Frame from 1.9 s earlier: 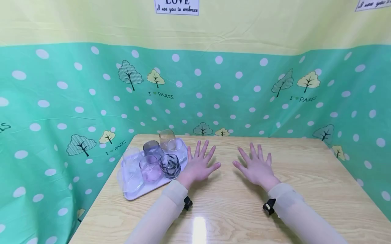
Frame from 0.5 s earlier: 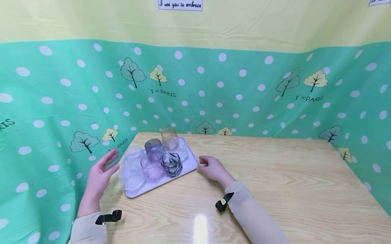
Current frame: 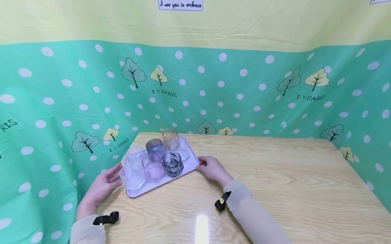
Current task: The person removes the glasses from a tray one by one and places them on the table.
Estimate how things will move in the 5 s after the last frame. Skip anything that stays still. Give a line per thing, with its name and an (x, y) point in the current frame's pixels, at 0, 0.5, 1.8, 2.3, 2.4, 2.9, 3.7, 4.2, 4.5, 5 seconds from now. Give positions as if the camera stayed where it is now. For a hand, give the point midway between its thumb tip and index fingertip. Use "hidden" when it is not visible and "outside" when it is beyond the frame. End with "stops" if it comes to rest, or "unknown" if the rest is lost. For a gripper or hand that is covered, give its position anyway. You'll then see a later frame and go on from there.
lavender plastic tray: (159, 167) (160, 168) (181, 161) (182, 161) (182, 161) (182, 160) (182, 155) stops
clear faceted glass: (179, 147) (179, 147) (202, 148) (202, 148) (203, 148) (202, 148) stops
dark smoky patterned glass: (173, 164) (173, 164) (191, 162) (191, 163) (192, 162) (191, 162) (190, 158) stops
left hand: (119, 174) (121, 180) (146, 161) (146, 171) (146, 171) (146, 170) (148, 166) stops
right hand: (195, 163) (194, 163) (210, 171) (210, 170) stops

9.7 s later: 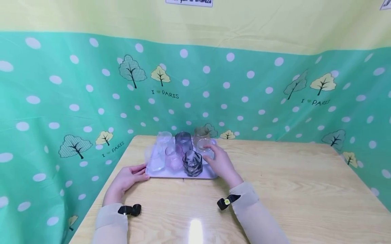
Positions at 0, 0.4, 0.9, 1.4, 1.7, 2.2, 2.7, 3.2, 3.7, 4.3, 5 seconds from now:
clear faceted glass: (205, 150) (205, 150) (206, 150) (206, 150) (207, 151) (207, 149) (216, 147) (233, 145) stops
right hand: (202, 151) (203, 154) (204, 155) (205, 155) (206, 156) (207, 154) (217, 150) (234, 146) (236, 146) (240, 140) (237, 142)

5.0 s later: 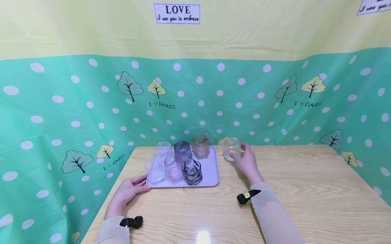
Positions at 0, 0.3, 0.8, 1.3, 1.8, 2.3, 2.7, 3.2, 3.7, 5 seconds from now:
right hand: (235, 148) (234, 148) (233, 151) (233, 151) (234, 148) (217, 140) (191, 164) (191, 171) stops

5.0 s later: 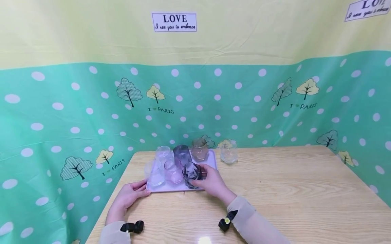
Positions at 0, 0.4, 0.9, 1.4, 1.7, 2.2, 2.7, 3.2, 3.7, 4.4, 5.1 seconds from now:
dark smoky patterned glass: (193, 176) (193, 175) (195, 174) (206, 173) (215, 173) (238, 172) (258, 163) (256, 157) (252, 154) (250, 153) (249, 154)
right hand: (191, 175) (192, 175) (193, 174) (205, 173) (216, 172) (241, 171) (261, 162) (260, 156) (256, 153) (253, 152) (252, 153)

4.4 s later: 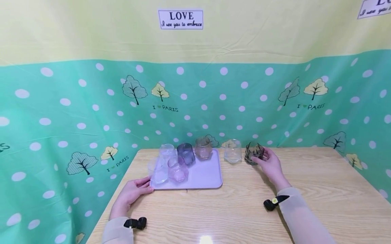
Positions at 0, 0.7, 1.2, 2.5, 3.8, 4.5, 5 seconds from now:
right hand: (257, 153) (256, 153) (256, 153) (258, 153) (260, 147) (248, 149) (234, 154)

